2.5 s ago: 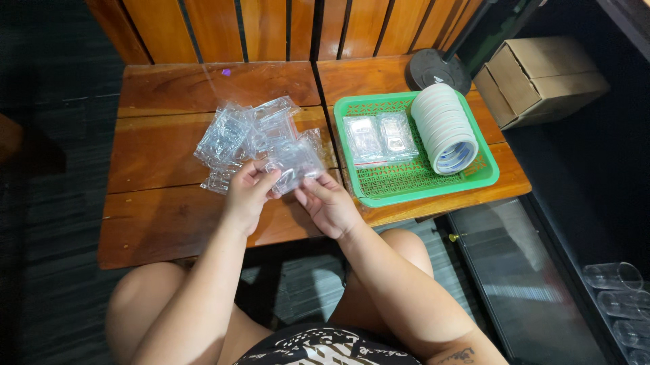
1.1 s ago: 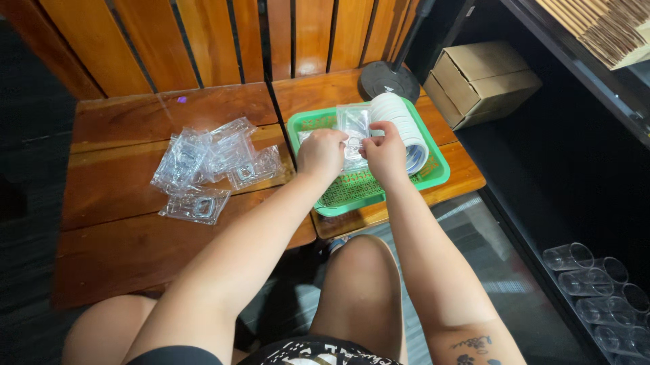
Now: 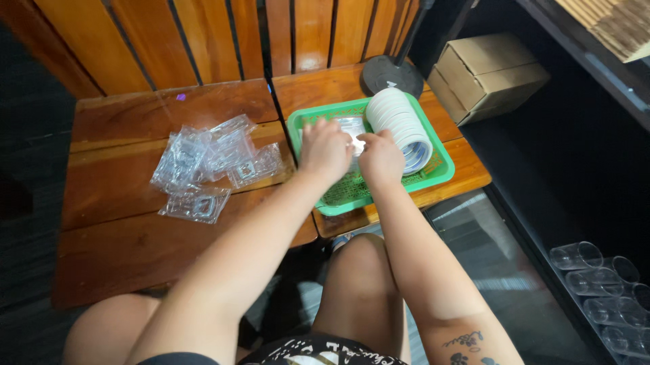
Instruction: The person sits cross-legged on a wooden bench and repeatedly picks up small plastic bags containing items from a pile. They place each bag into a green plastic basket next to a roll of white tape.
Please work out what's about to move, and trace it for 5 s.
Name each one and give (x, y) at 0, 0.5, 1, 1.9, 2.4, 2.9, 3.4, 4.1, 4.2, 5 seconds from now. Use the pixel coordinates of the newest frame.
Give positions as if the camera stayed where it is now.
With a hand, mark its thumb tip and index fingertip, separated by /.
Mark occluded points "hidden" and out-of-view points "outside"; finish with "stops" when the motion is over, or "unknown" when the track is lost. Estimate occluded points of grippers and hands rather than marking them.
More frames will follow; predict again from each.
clear plastic bag with metal buckle: (195, 204) (195, 204) (195, 204) (210, 202) (215, 204) (221, 207) (224, 207) (223, 204) (222, 203) (337, 137)
left hand: (354, 146)/(349, 147) (182, 151)/(180, 145) (173, 198)/(166, 195) (199, 203)/(188, 198) (208, 207)/(197, 197) (215, 205)/(207, 195) (210, 200)/(204, 183) (204, 187)/(199, 183) (208, 184)/(201, 180) (320, 119)/(319, 111)
right hand: (368, 147)/(358, 141) (304, 153)/(298, 146) (248, 207)/(244, 198) (240, 218)/(235, 199) (242, 208)/(240, 200) (246, 209)/(252, 193) (247, 205)/(250, 188) (243, 204)/(248, 186) (244, 207)/(249, 189) (353, 151)/(357, 135)

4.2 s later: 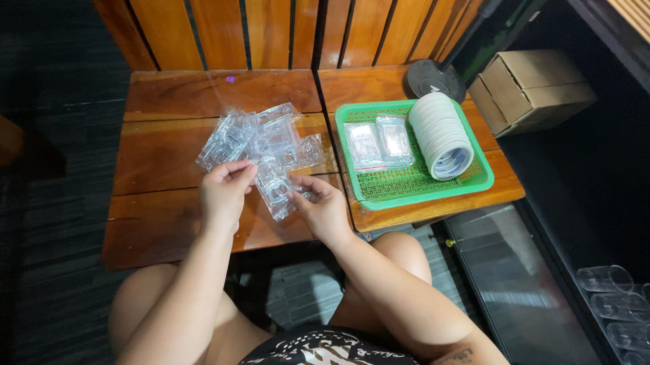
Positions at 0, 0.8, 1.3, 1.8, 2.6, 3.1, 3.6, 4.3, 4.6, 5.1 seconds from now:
clear plastic bag with metal buckle: (273, 187) (387, 135) (398, 134) stops
clear plastic bag with metal buckle: (301, 153) (301, 153) (301, 153) (301, 153) (301, 153) (301, 153) (301, 153) (295, 164) (291, 166) (292, 173)
left hand: (256, 166)/(249, 162) (370, 116)/(369, 108) (381, 117)/(388, 118) (377, 112)/(380, 119) (320, 115)/(321, 109) (273, 174)/(270, 171) (274, 181)/(271, 171) (280, 182)/(278, 173) (278, 183)/(275, 175) (285, 188)/(281, 184)
right hand: (288, 193)/(293, 176) (398, 150)/(405, 135) (408, 143)/(405, 134) (403, 147)/(401, 139) (384, 146)/(385, 135) (293, 191)/(289, 187) (303, 176)/(310, 154) (298, 189)/(305, 170) (299, 182)/(304, 160) (296, 191)/(301, 178)

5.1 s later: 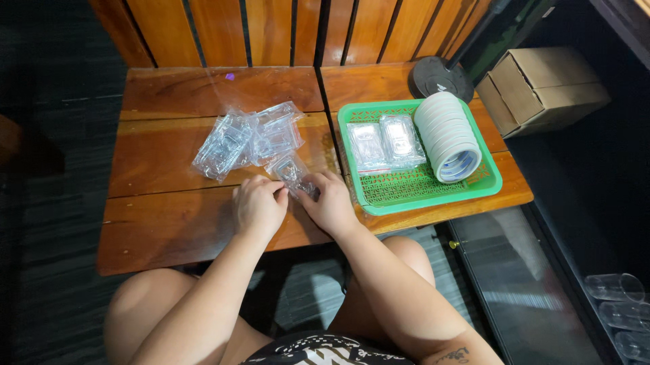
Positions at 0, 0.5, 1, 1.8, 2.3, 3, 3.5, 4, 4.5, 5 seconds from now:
clear plastic bag with metal buckle: (294, 175) (295, 177) (297, 176) (301, 161) (355, 125) (368, 135) stops
left hand: (286, 191)/(282, 187) (284, 192)/(282, 182) (287, 191)/(285, 181) (289, 178)/(282, 160) (346, 149)/(341, 128) (370, 149)/(362, 140) (369, 156)/(365, 153) (355, 167)/(354, 157) (251, 158)/(248, 152) (210, 162)/(205, 152)
right hand: (297, 194)/(302, 181) (302, 192)/(309, 175) (304, 190)/(313, 169) (309, 181)/(318, 160) (364, 150)/(372, 129) (383, 147)/(383, 133) (380, 147)/(377, 137) (369, 145)/(373, 131) (306, 157)/(307, 150) (244, 187)/(250, 169)

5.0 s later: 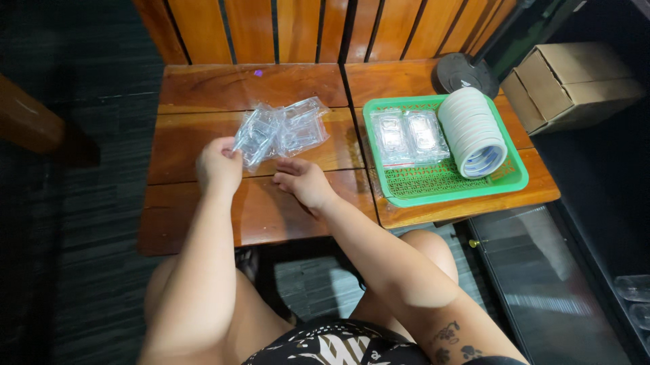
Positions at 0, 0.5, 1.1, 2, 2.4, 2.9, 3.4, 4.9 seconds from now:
clear plastic bag with metal buckle: (255, 137) (267, 148) (293, 150) (373, 147) (426, 124) (435, 125) (427, 129) (429, 132)
left hand: (240, 153)/(234, 144) (260, 165)/(258, 153) (280, 169)/(289, 153) (348, 143)/(355, 137) (410, 125)/(416, 119) (423, 142)/(422, 126) (420, 141)/(417, 128) (319, 190)/(322, 184)
right hand: (272, 176)/(277, 160) (285, 166)/(286, 158) (309, 165)/(311, 158) (367, 155)/(375, 134) (428, 135)/(437, 125) (446, 142)/(456, 139) (430, 144)/(432, 134) (316, 199)/(307, 193)

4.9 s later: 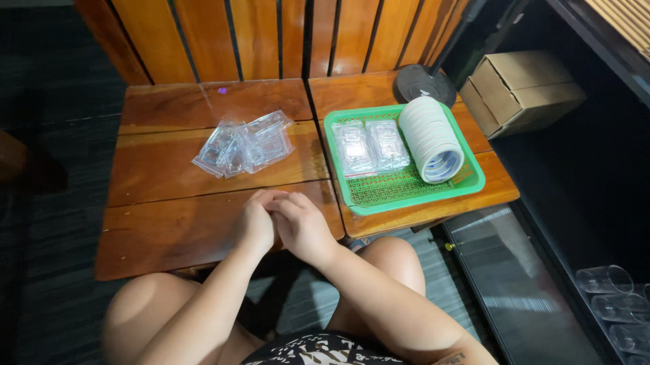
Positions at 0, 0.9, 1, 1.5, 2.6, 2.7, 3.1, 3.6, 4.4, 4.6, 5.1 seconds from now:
clear plastic bag with metal buckle: (217, 150) (217, 150) (217, 150) (221, 150) (305, 164) (333, 162) (388, 176) (391, 187) (388, 189) stops
left hand: (283, 203)/(286, 196) (262, 189)/(267, 179) (254, 174)/(244, 169) (211, 161)/(199, 160) (286, 180)/(285, 173) (311, 182)/(309, 171) (364, 188)/(375, 174) (371, 191)/(371, 193) (377, 188)/(370, 189) (380, 191)/(371, 185) (274, 184)/(272, 181)
right hand: (275, 212)/(265, 207) (265, 200)/(261, 206) (257, 178)/(250, 178) (235, 143)/(231, 120) (326, 157)/(323, 143) (352, 158)/(352, 144) (410, 177)/(411, 167) (406, 182)/(405, 173) (400, 187)/(393, 184) (406, 181)/(400, 171) (380, 159)/(376, 144)

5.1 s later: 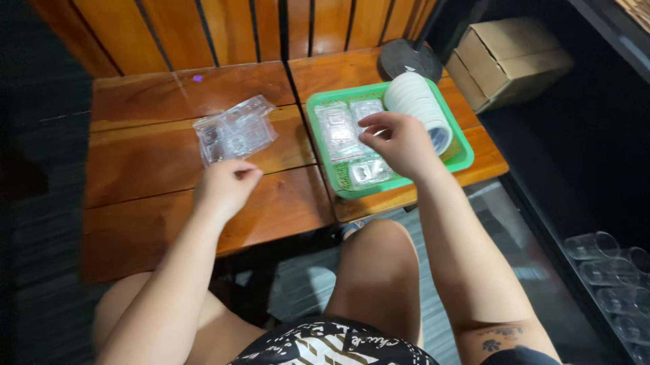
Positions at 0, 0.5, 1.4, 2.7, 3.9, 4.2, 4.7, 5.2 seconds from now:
clear plastic bag with metal buckle: (211, 141) (211, 141) (216, 138) (362, 146) (378, 167) (378, 169) (371, 171) (371, 171)
left hand: (257, 172)/(255, 169) (205, 172)/(205, 166) (224, 160)/(221, 148) (341, 147)/(340, 142) (356, 158)/(358, 172) (356, 157)/(358, 171) (293, 129)/(293, 133) (265, 146)/(252, 123)
right hand: (364, 140)/(360, 124) (248, 155)/(248, 145) (234, 155)/(228, 143) (385, 144)/(391, 131) (395, 172)/(394, 163) (394, 173)/(392, 166) (381, 155)/(385, 147) (275, 192)/(275, 178)

